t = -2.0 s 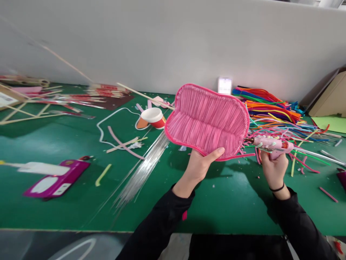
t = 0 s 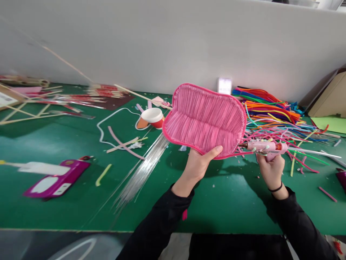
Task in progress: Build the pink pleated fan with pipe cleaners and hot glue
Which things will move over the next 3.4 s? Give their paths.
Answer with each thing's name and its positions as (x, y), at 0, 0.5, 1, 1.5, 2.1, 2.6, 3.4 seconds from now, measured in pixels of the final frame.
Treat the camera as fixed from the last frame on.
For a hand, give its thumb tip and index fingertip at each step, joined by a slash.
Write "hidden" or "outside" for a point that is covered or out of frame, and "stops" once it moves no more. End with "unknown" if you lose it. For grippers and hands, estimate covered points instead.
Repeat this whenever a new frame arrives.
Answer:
right hand: (259, 151)/(268, 165) (259, 151)/(268, 167) (258, 152)/(269, 167) (257, 154)/(268, 167) (256, 154)/(262, 165) (257, 153)/(260, 161) (258, 152)/(269, 166)

